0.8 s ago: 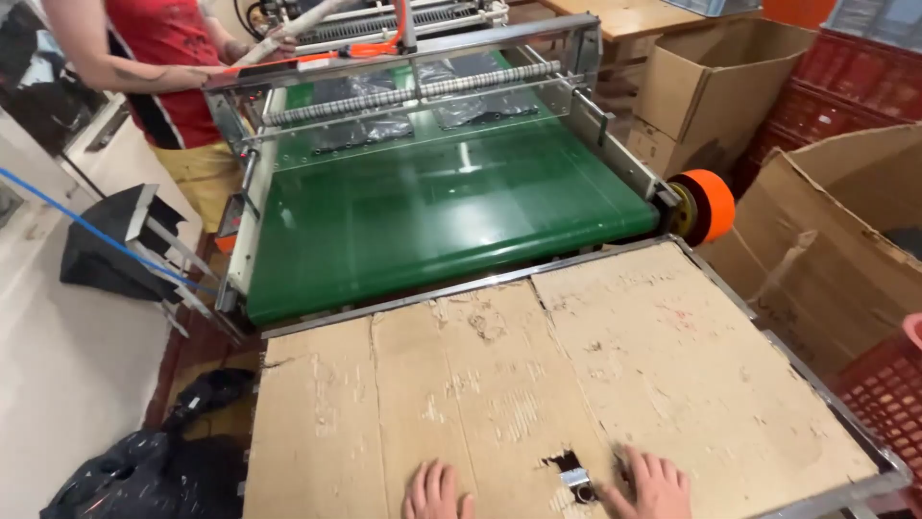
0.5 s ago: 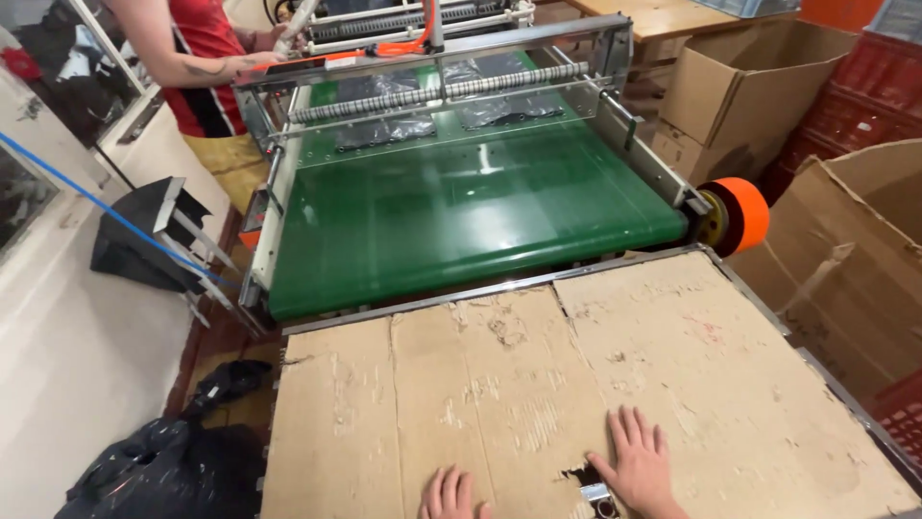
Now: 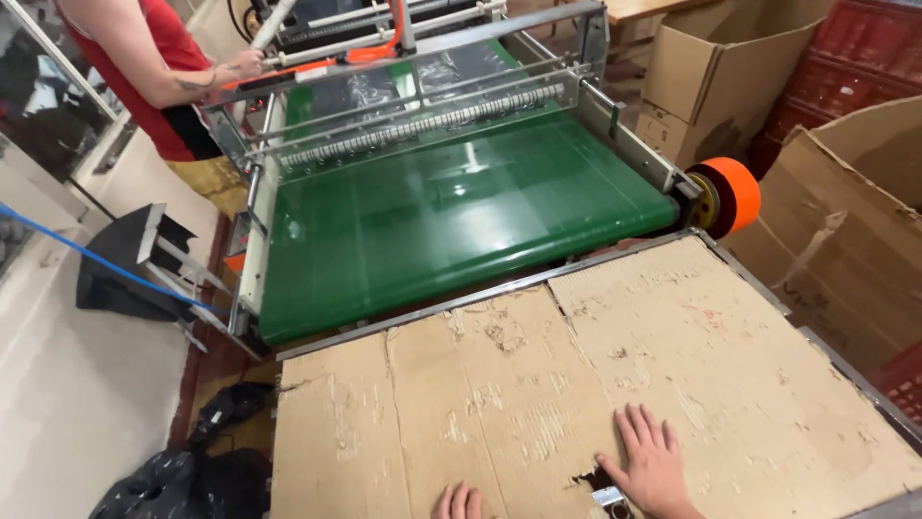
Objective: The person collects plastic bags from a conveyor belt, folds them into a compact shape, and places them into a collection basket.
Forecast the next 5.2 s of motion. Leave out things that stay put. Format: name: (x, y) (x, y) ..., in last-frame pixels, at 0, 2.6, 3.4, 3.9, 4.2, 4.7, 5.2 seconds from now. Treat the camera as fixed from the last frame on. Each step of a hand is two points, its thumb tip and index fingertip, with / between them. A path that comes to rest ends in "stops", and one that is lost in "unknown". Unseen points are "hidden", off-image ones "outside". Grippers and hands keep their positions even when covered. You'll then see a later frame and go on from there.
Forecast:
black plastic bag: (353, 98) outside (417, 448) (422, 433) (421, 423) (438, 485) (436, 508)
left hand: (494, 506)/(474, 485) outside outside (441, 472)/(417, 451) (457, 449)/(435, 419) (304, 468)/(358, 458) (347, 494)/(311, 487)
right hand: (596, 458)/(619, 412) outside (547, 470)/(549, 437) (490, 401)/(492, 362) (455, 341)/(448, 302) (500, 428)/(491, 419) outside/(537, 505)

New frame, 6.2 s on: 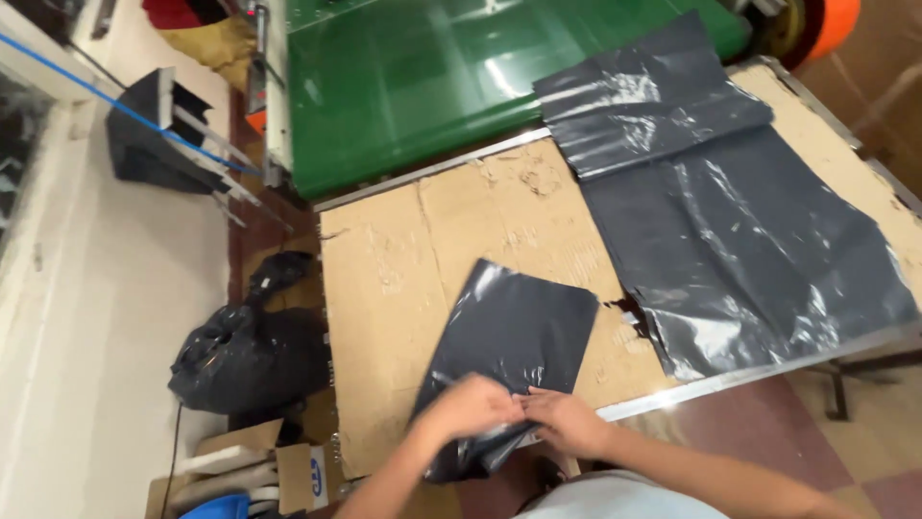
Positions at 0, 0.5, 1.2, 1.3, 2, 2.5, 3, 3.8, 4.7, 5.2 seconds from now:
black plastic bag: (507, 360) (509, 331) (517, 327) stops
black plastic bag: (706, 202) (706, 202) (682, 204) (685, 206) (715, 244) (678, 244) (679, 232) (697, 293) (707, 273) (724, 277)
left hand: (519, 413)/(510, 419) (462, 334)/(448, 343) (674, 303)/(682, 287) (680, 305)/(688, 288) (646, 156)/(615, 170) (596, 183)/(576, 182) (750, 195)/(730, 167) (597, 247)/(586, 251) (742, 318)/(700, 274) (767, 354)/(743, 356)
right hand: (541, 432)/(515, 420) (619, 338)/(612, 335) (870, 223)/(875, 186) (900, 211)/(909, 165) outside/(919, 120) (777, 135)/(781, 135) (742, 120)/(758, 116) (887, 259)/(866, 257) (751, 255)/(749, 215) (796, 352)/(770, 307)

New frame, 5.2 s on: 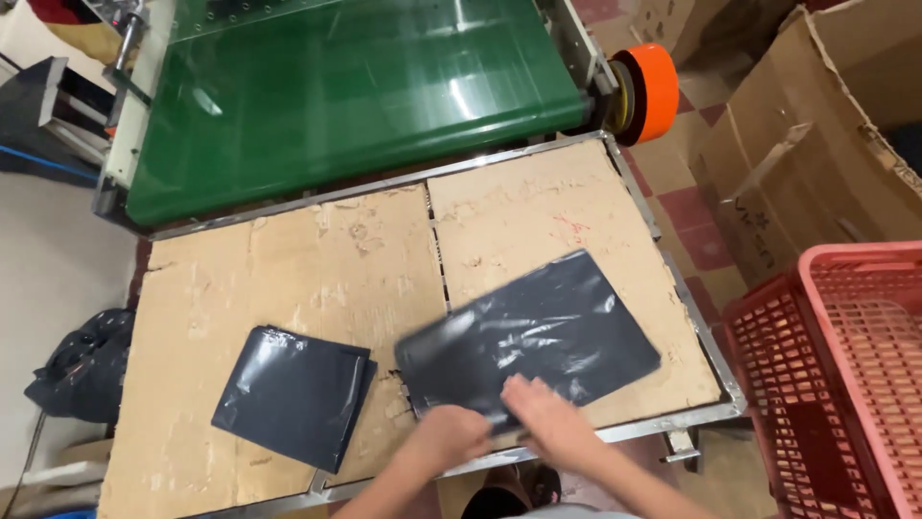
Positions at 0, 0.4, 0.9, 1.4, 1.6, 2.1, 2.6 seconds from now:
black plastic bag: (526, 343) (569, 355) (578, 348) (373, 381) (281, 384) (243, 393) (285, 383)
left hand: (489, 442)/(471, 441) (488, 307)/(508, 334) (525, 314)/(502, 303) (329, 388)/(292, 397) (212, 388)/(188, 395) (243, 375)/(212, 356) (264, 347)/(235, 343)
right hand: (526, 439)/(505, 395) (612, 404)/(598, 397) (617, 383)/(607, 383) (435, 390)/(442, 356) (340, 393)/(354, 375) (270, 456)/(270, 417) (260, 460)/(259, 417)

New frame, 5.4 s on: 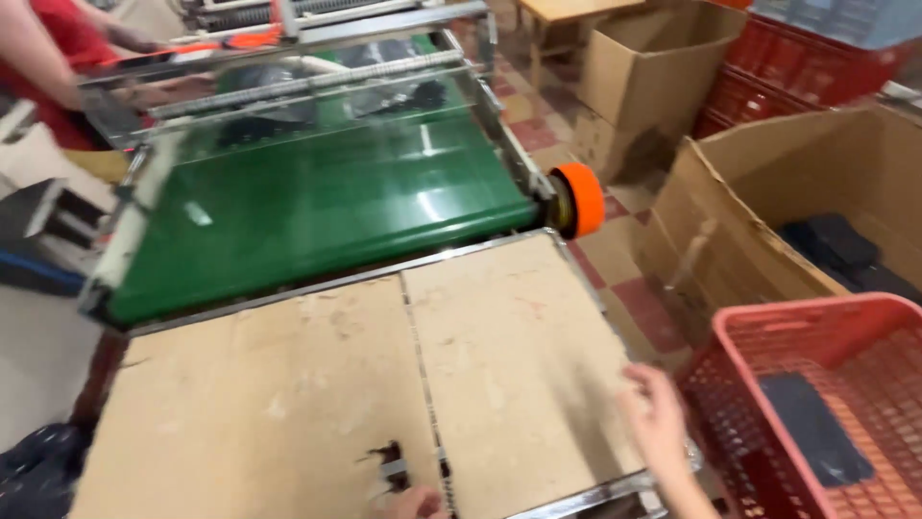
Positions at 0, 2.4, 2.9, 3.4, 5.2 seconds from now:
black plastic bag: (269, 104) (269, 104) (269, 104) (269, 104) (149, 498)
left hand: (445, 511)/(440, 501) (216, 488)/(194, 460) (209, 482)/(200, 458) (266, 380)/(268, 375) unknown

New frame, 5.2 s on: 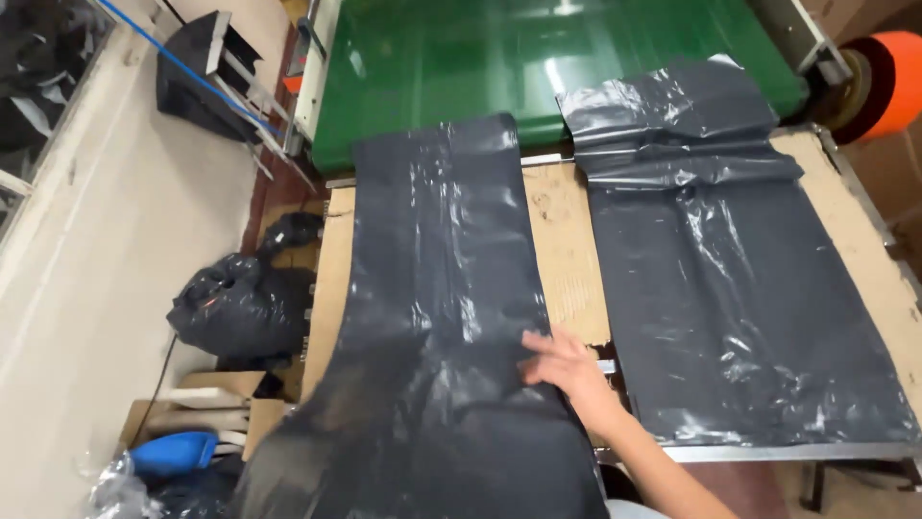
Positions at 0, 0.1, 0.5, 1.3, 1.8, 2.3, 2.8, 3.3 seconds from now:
black plastic bag: (439, 360) (447, 399) (458, 300) (457, 281) (461, 303) (461, 350) (463, 367) (464, 397)
right hand: (541, 374)/(538, 383) (546, 423)/(556, 431) (543, 304)/(554, 303) (527, 229)/(534, 197) (507, 253)/(507, 244) (505, 378)/(508, 349) (500, 340)/(520, 292) (486, 457)/(486, 457)

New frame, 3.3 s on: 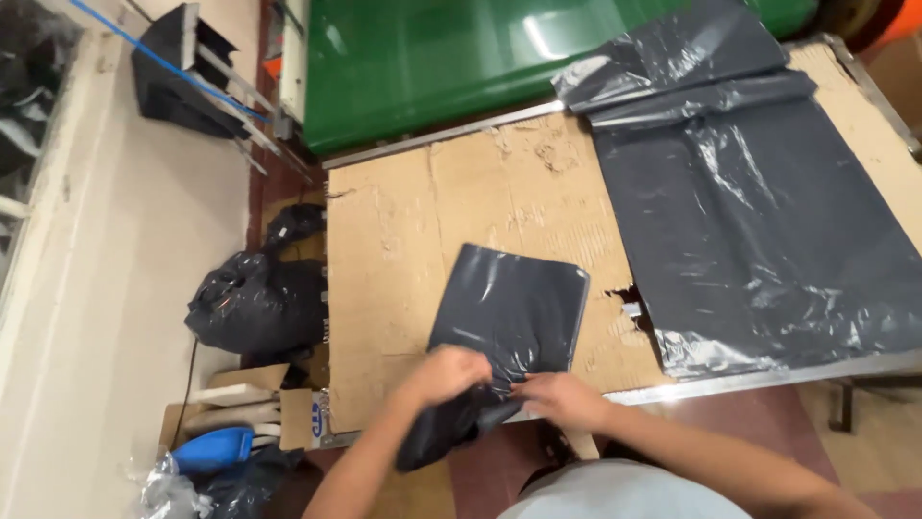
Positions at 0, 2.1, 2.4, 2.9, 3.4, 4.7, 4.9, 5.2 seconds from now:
black plastic bag: (497, 346) (514, 297) stops
black plastic bag: (742, 195) (714, 300) (672, 274) (679, 276) (696, 273) (686, 260) (680, 255) (683, 266)
left hand: (481, 374)/(479, 387) (717, 223)/(751, 194) (594, 127)/(564, 151) (610, 157)/(591, 160) (603, 166)/(573, 164) (773, 246)/(765, 210) (684, 229)/(654, 196) (750, 194)/(735, 156)
right hand: (525, 402)/(525, 403) outside (802, 129)/(806, 130) (770, 121)/(811, 103) (824, 85)/(824, 74) (739, 243)/(738, 199) (800, 212)/(823, 168) (704, 182)/(709, 150)

